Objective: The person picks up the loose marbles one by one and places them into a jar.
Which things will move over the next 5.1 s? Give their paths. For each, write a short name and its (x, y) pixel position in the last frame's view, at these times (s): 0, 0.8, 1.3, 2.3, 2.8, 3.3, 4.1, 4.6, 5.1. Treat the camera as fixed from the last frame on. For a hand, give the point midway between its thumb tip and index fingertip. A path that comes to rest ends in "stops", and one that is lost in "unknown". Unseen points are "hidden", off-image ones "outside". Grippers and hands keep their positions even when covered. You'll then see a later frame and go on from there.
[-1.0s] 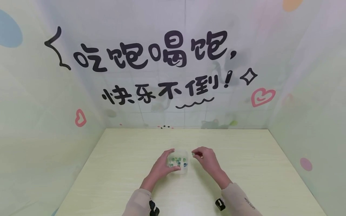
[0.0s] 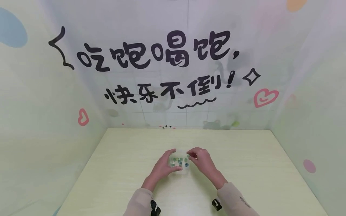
blue glass marble: hidden hidden hidden (205, 154) (205, 154) (205, 155) (204, 155) (201, 155) (199, 154)
right hand: (183, 156) (189, 154) (195, 152) (200, 154) (201, 155) (199, 158) (198, 157) (197, 156) (193, 154)

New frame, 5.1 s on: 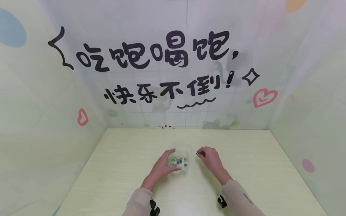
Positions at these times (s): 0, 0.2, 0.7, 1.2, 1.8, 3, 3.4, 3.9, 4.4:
blue glass marble: (198, 154) (196, 153) (188, 156) (187, 156) hidden hidden hidden hidden hidden
right hand: (193, 154) (190, 154) (184, 156) (182, 157) (187, 155) (198, 148) stops

